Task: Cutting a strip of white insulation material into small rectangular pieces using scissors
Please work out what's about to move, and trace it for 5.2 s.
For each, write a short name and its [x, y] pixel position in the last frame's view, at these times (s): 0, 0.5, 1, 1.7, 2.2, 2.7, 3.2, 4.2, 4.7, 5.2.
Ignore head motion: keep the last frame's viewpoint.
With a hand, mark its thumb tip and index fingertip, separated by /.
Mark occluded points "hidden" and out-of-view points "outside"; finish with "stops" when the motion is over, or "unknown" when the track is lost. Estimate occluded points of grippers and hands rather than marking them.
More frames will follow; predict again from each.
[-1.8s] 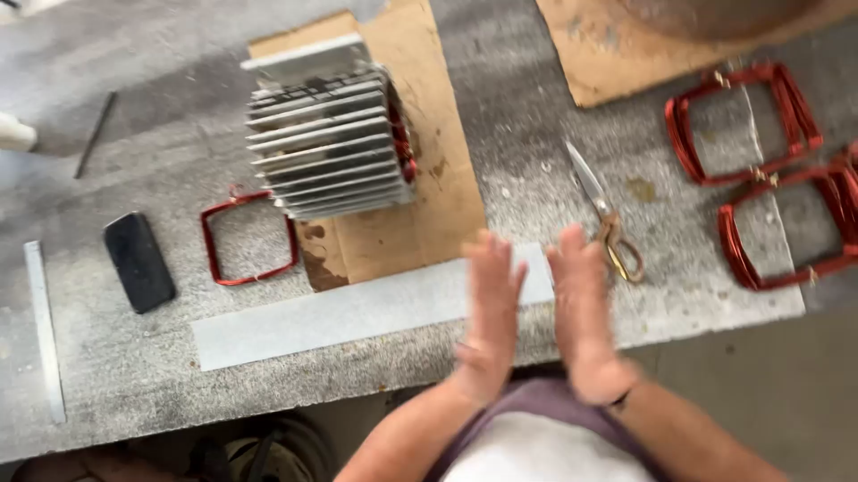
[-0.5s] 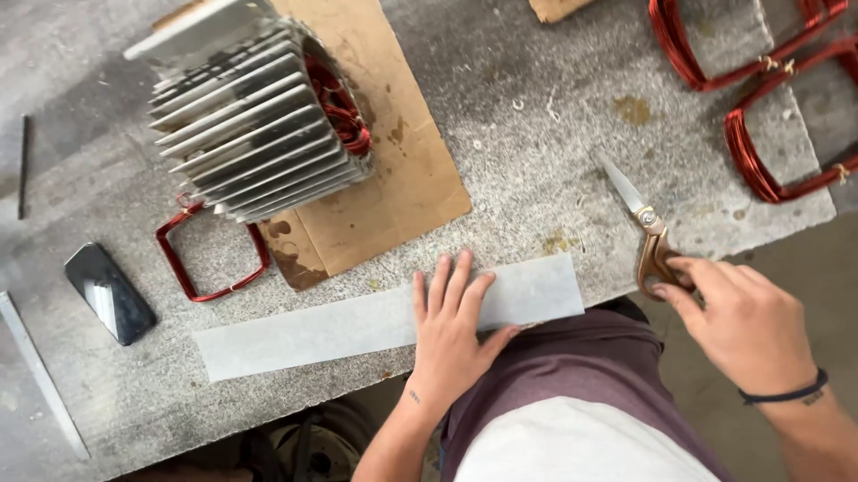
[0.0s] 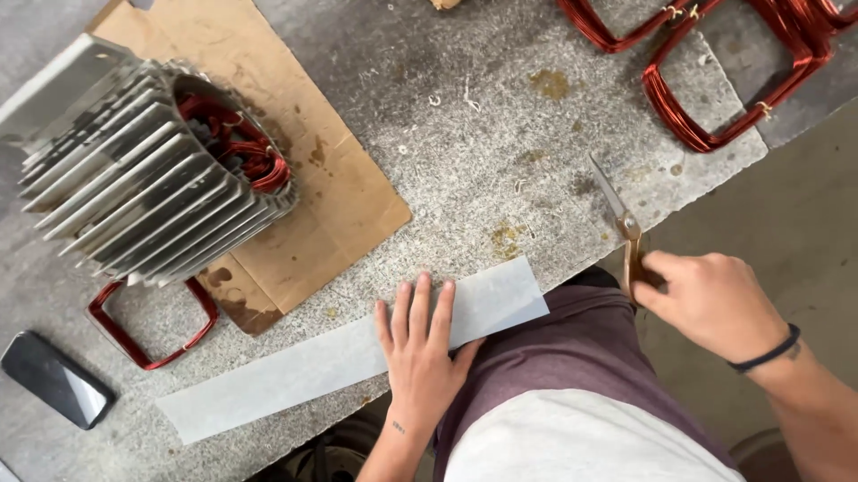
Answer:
scissors with bronze handles: [630, 230] [576, 268] [524, 213] [549, 283] [523, 314] [523, 315] [526, 309] [519, 290] [511, 311] [513, 310]
long white insulation strip: [359, 351] [370, 357] [333, 320] [322, 358] [342, 347] [340, 349] [343, 350] [329, 344] [317, 343] [335, 339]
left hand: [481, 333]/[448, 285] [487, 349]/[474, 324] [513, 457]/[503, 428] [466, 288]/[485, 309] [490, 285]/[500, 273] [488, 286]/[497, 281] [491, 283]/[508, 286] [485, 280]/[502, 279] [474, 279]/[492, 279] [424, 285]/[474, 255]
right hand: [640, 284]/[662, 289] [563, 338]/[565, 318] [524, 293]/[526, 279] [543, 355]/[547, 329] [535, 391]/[530, 341] [535, 387]/[528, 341] [524, 382]/[534, 346] [519, 349]/[538, 344] [525, 381]/[527, 347] [521, 378]/[527, 344]

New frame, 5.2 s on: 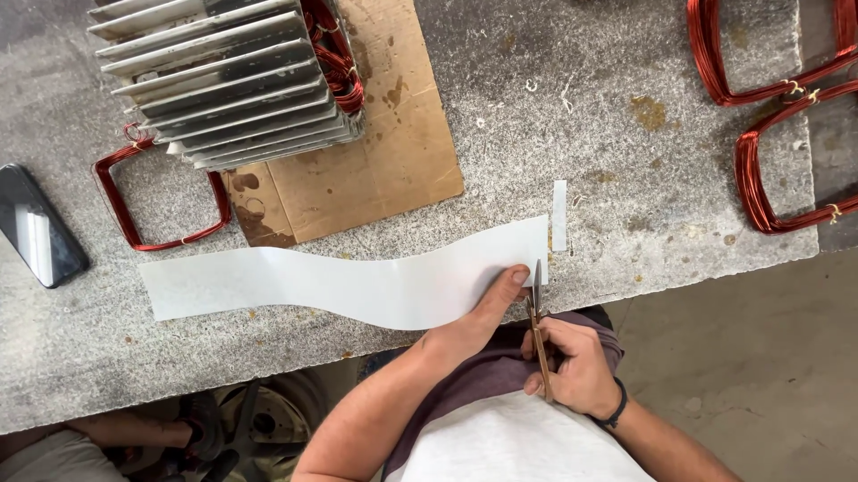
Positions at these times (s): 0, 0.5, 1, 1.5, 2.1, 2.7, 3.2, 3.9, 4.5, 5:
scissors with bronze handles: [535, 319] [536, 314] [544, 310] [573, 300] [544, 331] [541, 325] [540, 320] [541, 312] [564, 289] [550, 319]
long white insulation strip: [349, 288] [351, 295] [350, 310] [358, 302] [354, 287] [362, 296] [361, 303] [358, 302] stops
left hand: [450, 265]/[508, 253] [527, 279]/[538, 282] [536, 290]/[534, 313] [535, 350]/[547, 330] [512, 283]/[525, 290] [525, 294]/[529, 279] [524, 290]/[538, 285] [522, 293]/[529, 312] [533, 342]/[542, 323] [499, 299]/[513, 295]
right hand: [520, 386]/[528, 356] [513, 374]/[533, 365] [523, 370]/[536, 363] [538, 355]/[544, 353] [530, 390]/[530, 357] [525, 385]/[528, 352] [518, 378]/[530, 357] [519, 362]/[534, 369] [537, 356]/[534, 343] [541, 387]/[535, 359]

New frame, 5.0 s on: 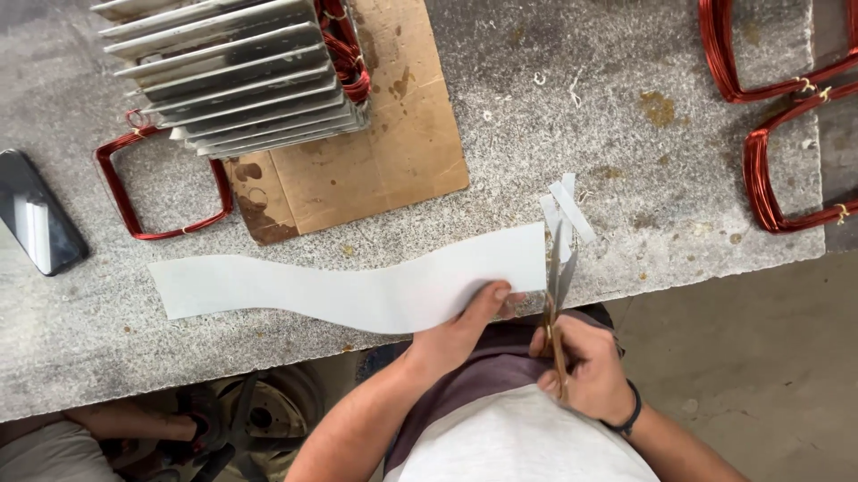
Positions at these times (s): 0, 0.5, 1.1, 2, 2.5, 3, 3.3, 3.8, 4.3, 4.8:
scissors with bronze handles: [552, 313] [543, 320] [542, 318] [549, 309] [574, 278] [541, 327] [538, 323] [539, 321] [547, 324] [546, 309]
long white insulation strip: [354, 297] [365, 294] [367, 299] [362, 296] [371, 292] [368, 302] [371, 306] [371, 310] [371, 310] [363, 303]
left hand: [502, 292]/[516, 289] [520, 292]/[527, 283] [520, 291]/[534, 291] [523, 303]/[531, 308] [520, 322]/[528, 319] [469, 286]/[505, 275] [475, 300]/[514, 288] [482, 314]/[516, 291] [522, 297]/[539, 297] [521, 297]/[531, 304]
right hand: [543, 380]/[536, 353] [526, 387]/[531, 352] [517, 369]/[533, 361] [527, 352]/[542, 364] [545, 343]/[538, 328] [521, 388]/[526, 350] [518, 382]/[525, 351] [516, 379]/[527, 352] [524, 384]/[536, 361] [520, 359]/[542, 363]

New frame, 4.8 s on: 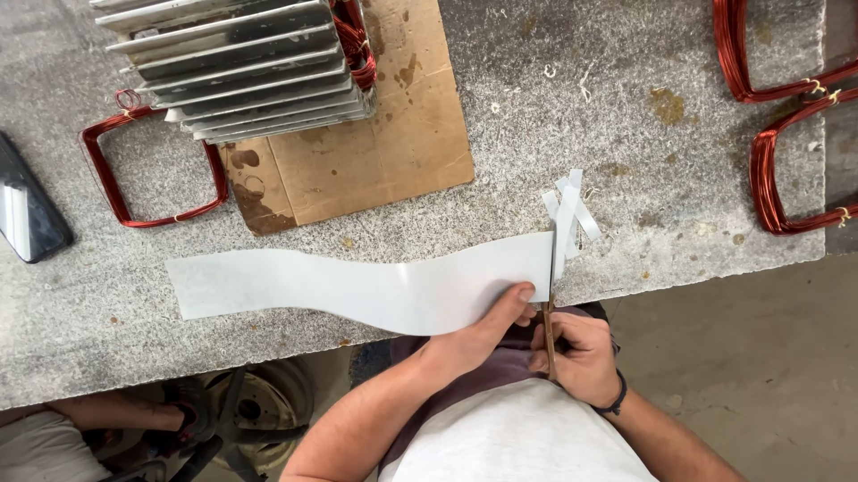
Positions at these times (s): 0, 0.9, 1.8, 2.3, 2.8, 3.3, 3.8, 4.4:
scissors with bronze handles: [550, 304] [539, 325] [539, 310] [543, 306] [543, 307] [574, 295] [542, 318] [536, 320]
left hand: [527, 291]/[536, 299] [508, 286]/[521, 277] [515, 283]/[533, 288] [516, 296]/[529, 298] [517, 303]/[528, 304] [527, 350]/[546, 333] [498, 289]/[511, 286] [512, 287]/[516, 290]
right hand: [522, 354]/[544, 358] [524, 384]/[525, 347] [519, 361]/[528, 351] [518, 358]/[535, 357] [517, 353]/[533, 365] [538, 347]/[541, 346] [524, 386]/[525, 356] [513, 376]/[525, 352]

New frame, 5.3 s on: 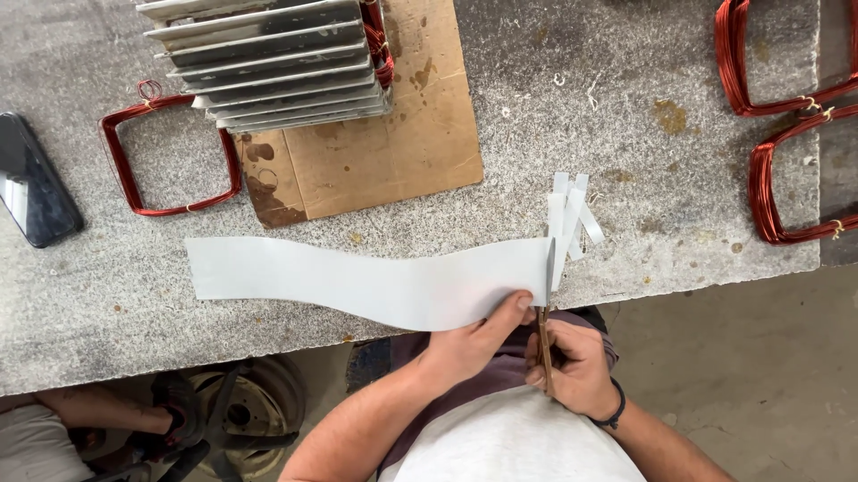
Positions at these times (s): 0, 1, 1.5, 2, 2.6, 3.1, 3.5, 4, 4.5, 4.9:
scissors with bronze handles: [544, 313] [557, 316] [538, 327] [536, 318] [537, 311] [560, 297] [557, 303] [535, 322] stops
left hand: [524, 299]/[536, 307] [505, 298]/[515, 294] [513, 291]/[516, 275] [515, 283]/[519, 282] [515, 294]/[528, 291] [523, 322]/[532, 321] [507, 304]/[513, 310] [523, 278]/[530, 284] stops
right hand: [519, 366]/[534, 366] [534, 367]/[533, 350] [518, 382]/[522, 348] [515, 369]/[529, 361] [517, 365]/[529, 365] [535, 356]/[534, 346] [534, 358]/[531, 345] [515, 373]/[519, 345] [516, 374]/[522, 349] [515, 373]/[523, 352]

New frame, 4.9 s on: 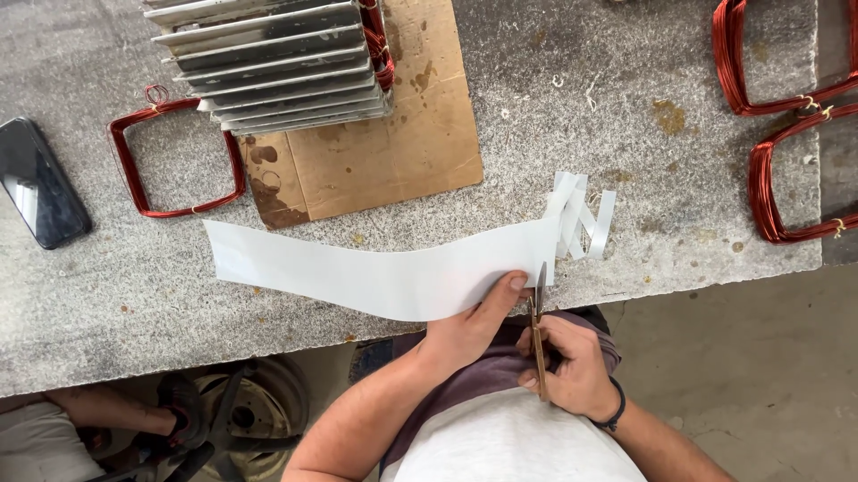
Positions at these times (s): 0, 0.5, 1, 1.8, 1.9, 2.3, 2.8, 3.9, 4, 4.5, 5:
scissors with bronze handles: [536, 323] [539, 315] [543, 306] [584, 292] [587, 289] [539, 333] [537, 332] [541, 317] [541, 317] [559, 300] [554, 308]
long white insulation strip: [382, 284] [382, 291] [380, 290] [390, 283] [395, 285] [380, 280] [392, 290] [394, 298] [393, 299] [388, 311] [385, 299]
left hand: [519, 279]/[532, 279] [524, 282]/[536, 294] [530, 292]/[533, 310] [533, 349]/[556, 326] [523, 340]/[546, 322] [510, 284]/[515, 294] [511, 302]/[522, 283] [526, 300]/[530, 308] [527, 300]/[534, 312] [530, 330]/[531, 341] [494, 301]/[505, 293]
right hand: [515, 372]/[524, 351] [513, 367]/[527, 357] [520, 357]/[535, 362] [543, 346]/[552, 346] [546, 342]/[553, 342] [525, 388]/[523, 350] [518, 381]/[523, 351] [518, 361]/[532, 363] [518, 359]/[531, 365] [536, 362]/[533, 343] [535, 364]/[535, 351]

